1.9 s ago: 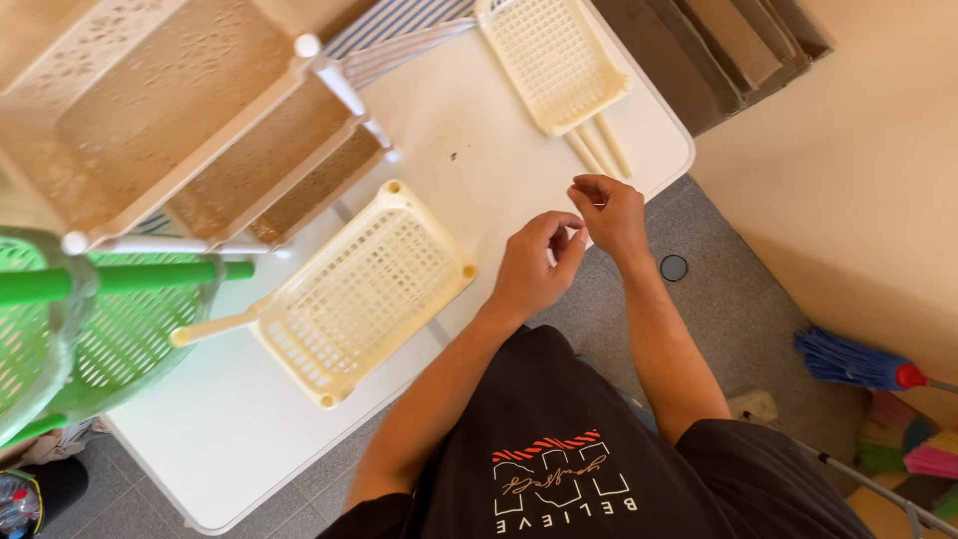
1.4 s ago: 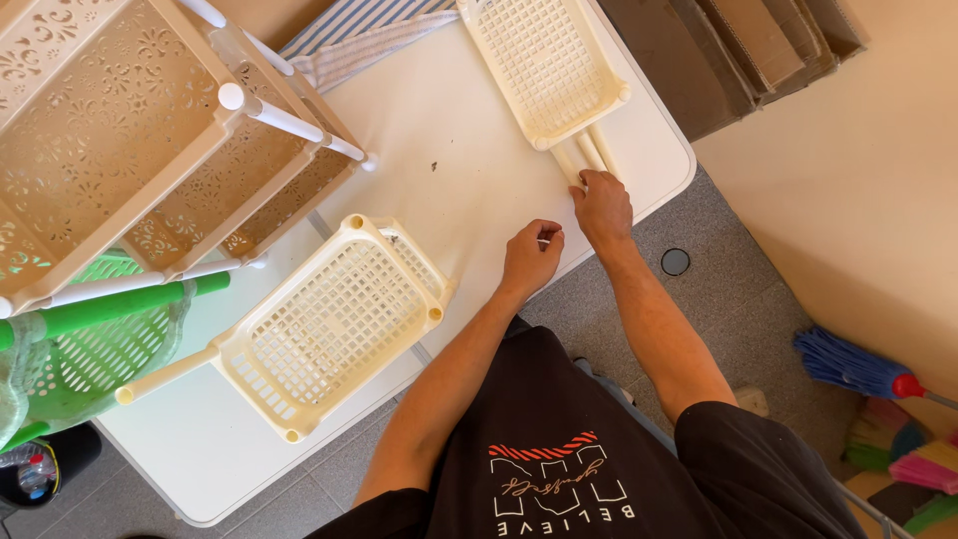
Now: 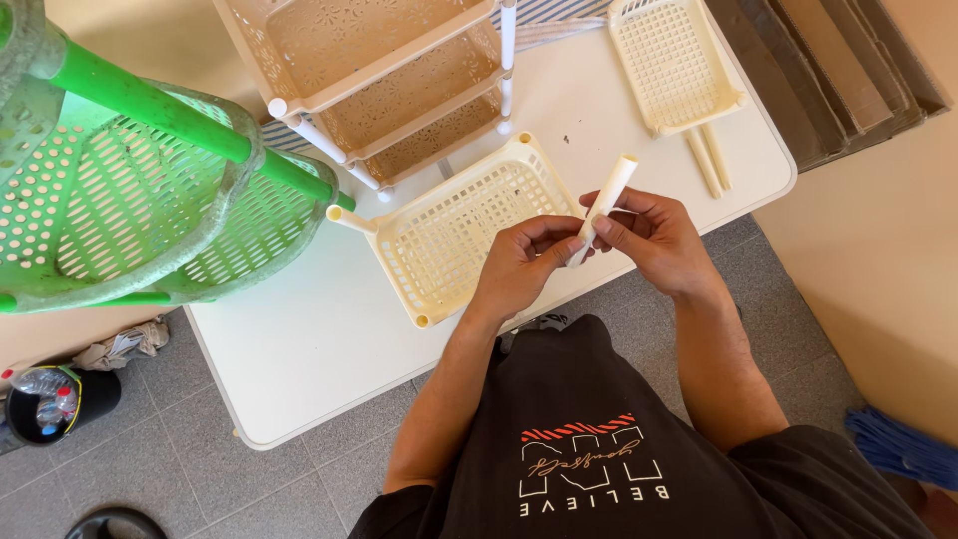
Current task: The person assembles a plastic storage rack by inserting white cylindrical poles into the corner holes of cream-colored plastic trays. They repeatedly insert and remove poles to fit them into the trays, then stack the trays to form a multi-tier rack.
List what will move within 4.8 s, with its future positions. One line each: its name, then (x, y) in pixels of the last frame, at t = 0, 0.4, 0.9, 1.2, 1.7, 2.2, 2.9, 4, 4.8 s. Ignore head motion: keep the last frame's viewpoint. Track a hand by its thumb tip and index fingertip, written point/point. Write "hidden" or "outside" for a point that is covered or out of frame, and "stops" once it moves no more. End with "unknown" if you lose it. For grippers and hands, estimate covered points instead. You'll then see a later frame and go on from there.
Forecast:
cream plastic pole: (602, 210) (591, 201) (590, 207) (591, 211) (588, 211) (581, 218) stops
left hand: (580, 241)/(587, 226) (584, 222)/(588, 200) (580, 227)/(584, 205) (582, 229)/(585, 208) (577, 230)/(583, 207) (572, 232)/(577, 210) stops
right hand: (598, 222)/(586, 204) (590, 213)/(591, 197) (592, 220)/(590, 203) (593, 223)/(590, 203) (593, 222)/(590, 203) (588, 226)/(586, 207) (586, 230)/(575, 200) (582, 230)/(574, 207) (577, 232)/(577, 208)

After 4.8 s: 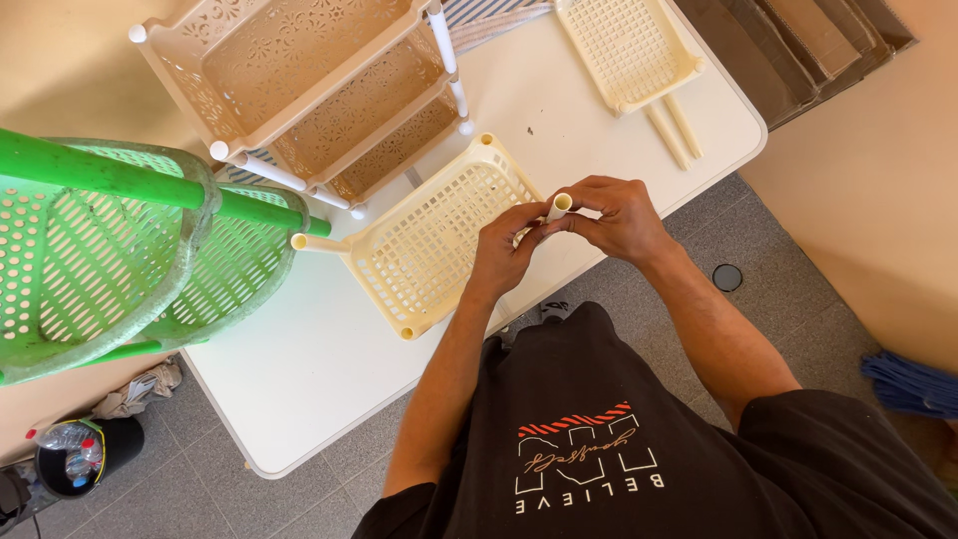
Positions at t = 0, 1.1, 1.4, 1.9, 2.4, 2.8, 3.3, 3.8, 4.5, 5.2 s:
cream plastic pole: (668, 136) (668, 136) (668, 136) (661, 135) (688, 152) (717, 156) (509, 87) (480, 118) stops
left hand: (548, 227)/(550, 208) (545, 230)/(549, 209) (538, 239)/(524, 211) (659, 211)/(657, 205) (678, 183)/(672, 168) (705, 190)/(696, 163) (504, 123)/(499, 97) (480, 141)/(475, 123) (488, 149)/(478, 132) (493, 149)/(482, 139)
right hand: (552, 227)/(549, 203) (544, 230)/(548, 203) (581, 223)/(582, 186) (660, 160)/(671, 147) (685, 173)/(678, 163) (718, 172)/(704, 150) (510, 113)/(502, 95) (485, 135)/(478, 123) (483, 142)/(485, 128) (483, 138)/(478, 125)

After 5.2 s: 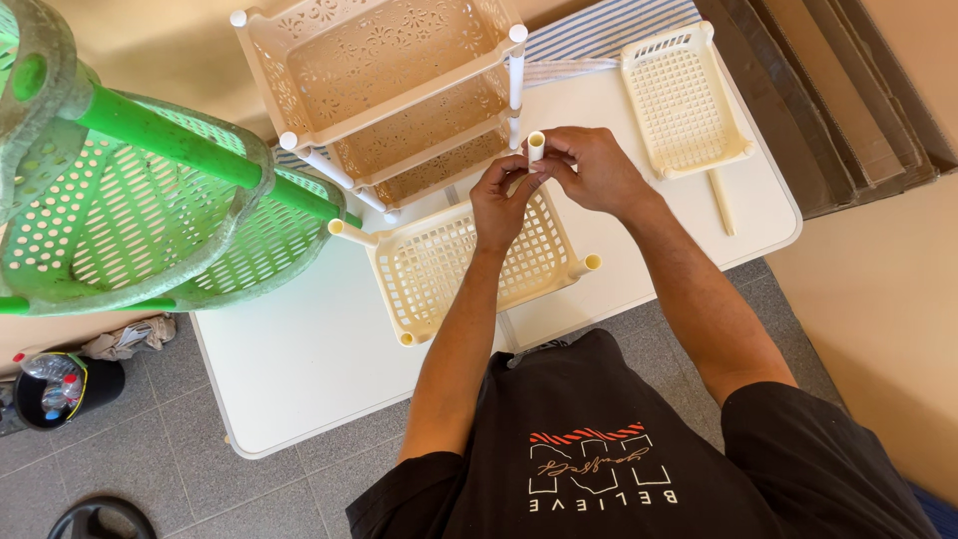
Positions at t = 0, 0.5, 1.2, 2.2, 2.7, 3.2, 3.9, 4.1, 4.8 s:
left hand: (541, 177)/(532, 165) (540, 176)/(531, 163) (538, 177)/(529, 159) (541, 178)/(535, 156) (535, 176)/(533, 157) (536, 176)/(534, 158) (535, 176)/(534, 157) (538, 177)/(535, 153) (770, 241)/(774, 229)
right hand: (538, 166)/(534, 153) (535, 169)/(535, 154) (539, 159)/(527, 140) (528, 167)/(534, 144) (532, 164)/(526, 143) (538, 163)/(526, 140) (529, 164)/(538, 148) (530, 181)/(536, 139) (723, 213)/(729, 204)

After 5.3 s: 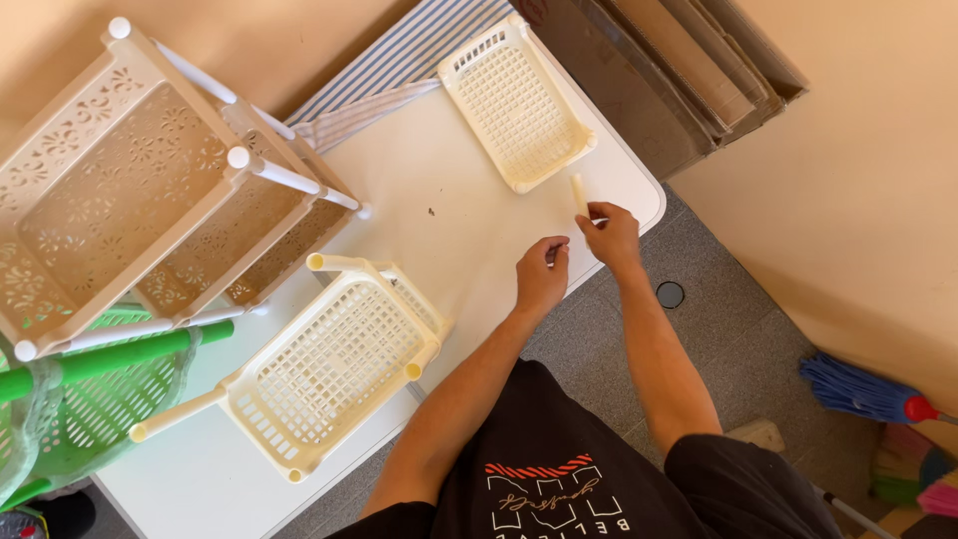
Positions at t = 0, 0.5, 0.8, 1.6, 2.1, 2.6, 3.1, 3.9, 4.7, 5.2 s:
cream plastic pole: (581, 199) (567, 250) (372, 370) outside outside outside outside (255, 521) (256, 530) (262, 525)
cream plastic rack base: (326, 370) (326, 370) (326, 370) (326, 370) (326, 370) (326, 370) (326, 370) (326, 370) (291, 417) (268, 447)
left hand: (565, 246)/(566, 242) (552, 296)/(549, 263) (381, 408)/(352, 388) outside (254, 527)/(232, 522) (264, 521)/(240, 523) (272, 510)/(251, 508) (323, 469)/(288, 451) (328, 465)/(298, 453) (329, 464)/(299, 450)
right hand: (579, 221)/(585, 213) (571, 272)/(569, 241) (410, 390)/(385, 349) outside outside/(225, 533) (260, 530)/(233, 529) (260, 529)/(243, 527) (266, 528)/(240, 528) outside/(232, 529) (272, 516)/(245, 516)

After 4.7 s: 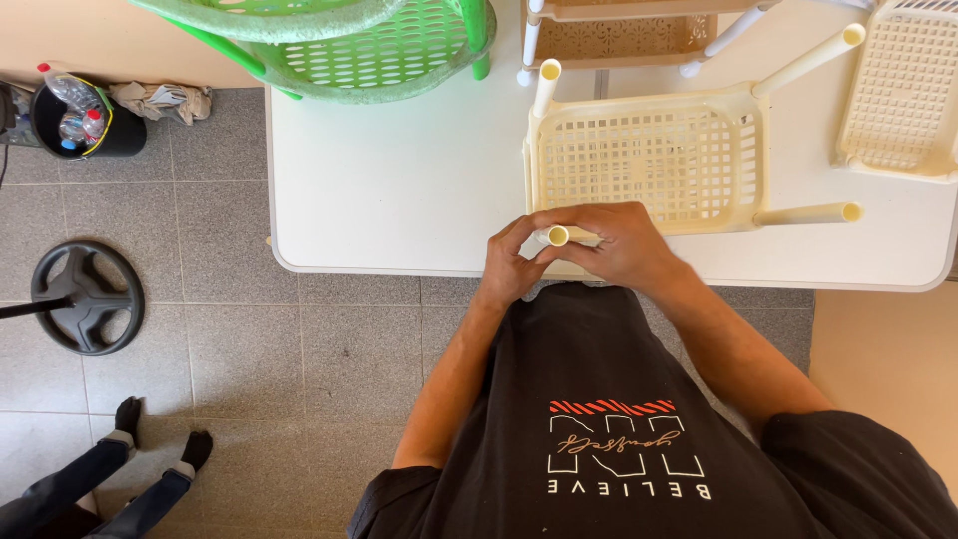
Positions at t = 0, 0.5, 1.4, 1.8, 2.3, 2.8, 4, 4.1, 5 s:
left hand: (563, 245)/(553, 215) (562, 245)/(551, 214) (564, 248)/(557, 222) (565, 249)/(556, 217) (564, 246)/(553, 217) (564, 248)/(555, 223) (550, 280)/(507, 251) (599, 322)/(571, 289) (831, 162)/(797, 147)
right hand: (549, 251)/(543, 219) (549, 239)/(544, 219) (556, 253)/(535, 225) (551, 244)/(548, 224) (552, 244)/(549, 218) (556, 253)/(543, 234) (643, 282)/(646, 220) (690, 285)/(696, 232) (900, 174)/(899, 180)

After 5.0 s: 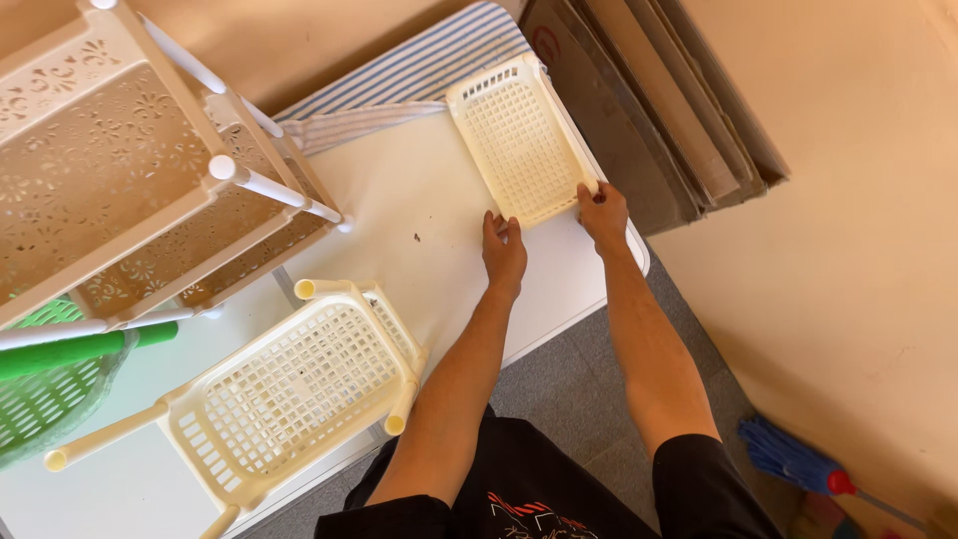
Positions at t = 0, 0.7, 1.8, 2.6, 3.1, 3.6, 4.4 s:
cream perforated tray: (522, 144) (556, 223) (214, 424) (212, 422) (175, 508) outside (194, 453)
left hand: (513, 219)/(490, 211) (479, 418)/(470, 332) outside outside outside outside outside
right hand: (579, 188)/(588, 186) (672, 252)/(657, 249) (370, 284)/(343, 264) (332, 321)/(322, 286) outside/(296, 478) outside (333, 426)/(295, 323)

